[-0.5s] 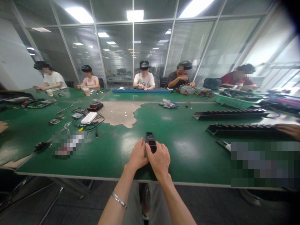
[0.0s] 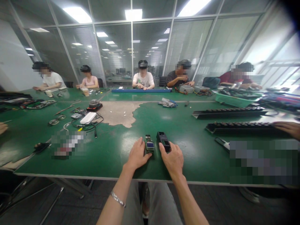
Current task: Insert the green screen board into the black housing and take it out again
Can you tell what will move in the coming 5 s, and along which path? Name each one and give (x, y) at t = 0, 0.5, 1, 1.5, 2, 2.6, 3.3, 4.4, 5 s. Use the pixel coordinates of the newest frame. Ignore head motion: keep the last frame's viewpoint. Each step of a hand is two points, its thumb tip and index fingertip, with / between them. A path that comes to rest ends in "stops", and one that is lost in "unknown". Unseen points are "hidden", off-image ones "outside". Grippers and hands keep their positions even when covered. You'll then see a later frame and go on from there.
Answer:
black plastic housing: (164, 142) (164, 144) (164, 144) (164, 144) (154, 138) (150, 140) (150, 143) (165, 141) (164, 145)
left hand: (151, 155)/(148, 143) (152, 155)/(149, 143) (152, 155)/(149, 144) (152, 154)/(151, 144) (150, 154)/(149, 143) (148, 154)/(148, 142) (146, 153)/(143, 138) (153, 157)/(147, 143) (154, 156)/(147, 143)
right hand: (162, 144)/(167, 144) (162, 148)/(168, 146) (162, 149)/(170, 146) (163, 148)/(168, 145) (153, 141)/(157, 140) (148, 142)/(152, 142) (147, 149)/(154, 144) (163, 144)/(168, 143) (162, 149)/(167, 146)

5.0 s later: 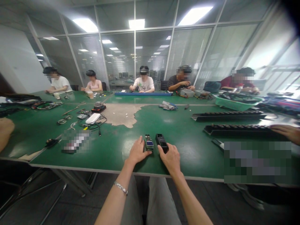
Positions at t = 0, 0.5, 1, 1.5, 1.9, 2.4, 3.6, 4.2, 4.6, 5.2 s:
black plastic housing: (162, 143) (162, 142) (161, 140) (150, 136) (148, 137) (148, 141) (158, 133) (160, 141) (160, 141) (159, 139)
left hand: (152, 153)/(147, 141) (152, 151)/(149, 141) (151, 152)/(146, 140) (150, 154)/(147, 140) (149, 153)/(147, 141) (147, 149)/(146, 142) stops
right hand: (160, 146)/(165, 144) (160, 146)/(165, 144) (159, 143)/(162, 142) (148, 138)/(152, 139) (146, 139)/(151, 141) (147, 144)/(152, 145) (157, 136)/(161, 135) (158, 144)/(163, 143) (157, 145)/(165, 142) (157, 141)/(161, 141)

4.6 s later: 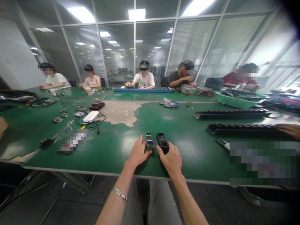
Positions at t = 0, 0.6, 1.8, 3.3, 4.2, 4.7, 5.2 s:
black plastic housing: (163, 142) (162, 140) (149, 141) (150, 138) (162, 142) (162, 142) (151, 138)
left hand: (153, 151)/(149, 143) (151, 152)/(149, 144) (150, 150)/(140, 132) (152, 153)/(149, 141) (152, 153)/(149, 140) (151, 153)/(149, 141) (150, 153)/(145, 138)
right hand: (159, 146)/(168, 143) (160, 142)/(164, 142) (147, 146)/(152, 145) (150, 140)/(155, 136) (160, 146)/(169, 143) (161, 144)/(166, 144) (149, 140)/(154, 141)

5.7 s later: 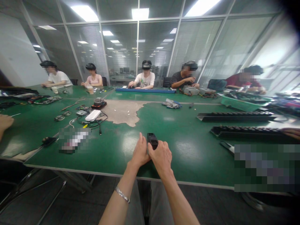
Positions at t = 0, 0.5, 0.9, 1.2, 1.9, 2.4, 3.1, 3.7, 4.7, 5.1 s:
black plastic housing: (152, 141) (153, 143) (153, 142) (157, 138) (167, 143) (168, 144) (168, 145) (155, 138) (153, 143) (153, 142)
left hand: (151, 150)/(147, 137) (151, 151)/(149, 139) (151, 151)/(149, 139) (155, 155)/(150, 141) (157, 153)/(152, 142) (156, 153)/(152, 143) (156, 154)/(153, 144) (153, 154)/(150, 143) (146, 149)/(145, 136) (151, 151)/(147, 136)
right hand: (151, 143)/(156, 145) (151, 147)/(159, 144) (152, 145)/(157, 146) (156, 141)/(160, 140) (165, 146)/(171, 146) (165, 148)/(176, 144) (167, 149)/(173, 147) (153, 140)/(158, 140) (151, 147)/(158, 145) (152, 146)/(157, 146)

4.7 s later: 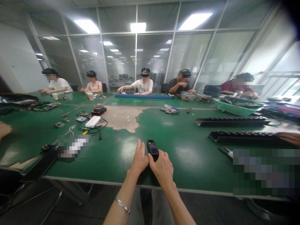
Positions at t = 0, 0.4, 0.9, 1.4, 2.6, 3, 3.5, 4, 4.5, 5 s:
black plastic housing: (153, 149) (153, 149) (155, 148) (170, 150) (156, 145) (154, 146) (153, 148) (153, 149) (162, 142) (167, 150)
left hand: (147, 156)/(145, 143) (152, 158)/(147, 142) (153, 161)/(150, 144) (158, 166)/(150, 147) (154, 160)/(149, 149) (152, 162)/(146, 148) (151, 163)/(143, 146) (150, 163)/(145, 146) (156, 162)/(147, 147) (155, 160)/(149, 148)
right hand: (152, 154)/(158, 152) (152, 153)/(157, 153) (153, 151)/(157, 152) (169, 153)/(173, 153) (155, 145)/(158, 147) (153, 148)/(156, 150) (152, 151)/(156, 153) (152, 153)/(157, 151) (161, 147)/(165, 144) (166, 154)/(171, 151)

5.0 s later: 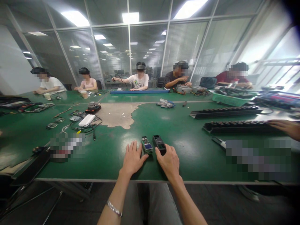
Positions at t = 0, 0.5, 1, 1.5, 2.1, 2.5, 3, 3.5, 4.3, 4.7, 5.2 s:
black plastic housing: (159, 144) (160, 145) (158, 141) (147, 140) (146, 144) (146, 144) (146, 140) (156, 143) (156, 144) (156, 144) (147, 139)
right hand: (159, 148)/(163, 145) (158, 149)/(165, 145) (157, 143)/(160, 142) (146, 142)/(150, 143) (145, 148)/(149, 146) (144, 147)/(149, 146) (145, 143)/(149, 142) (156, 146)/(160, 144) (155, 148)/(162, 142) (156, 146)/(160, 144) (147, 141)/(151, 139)

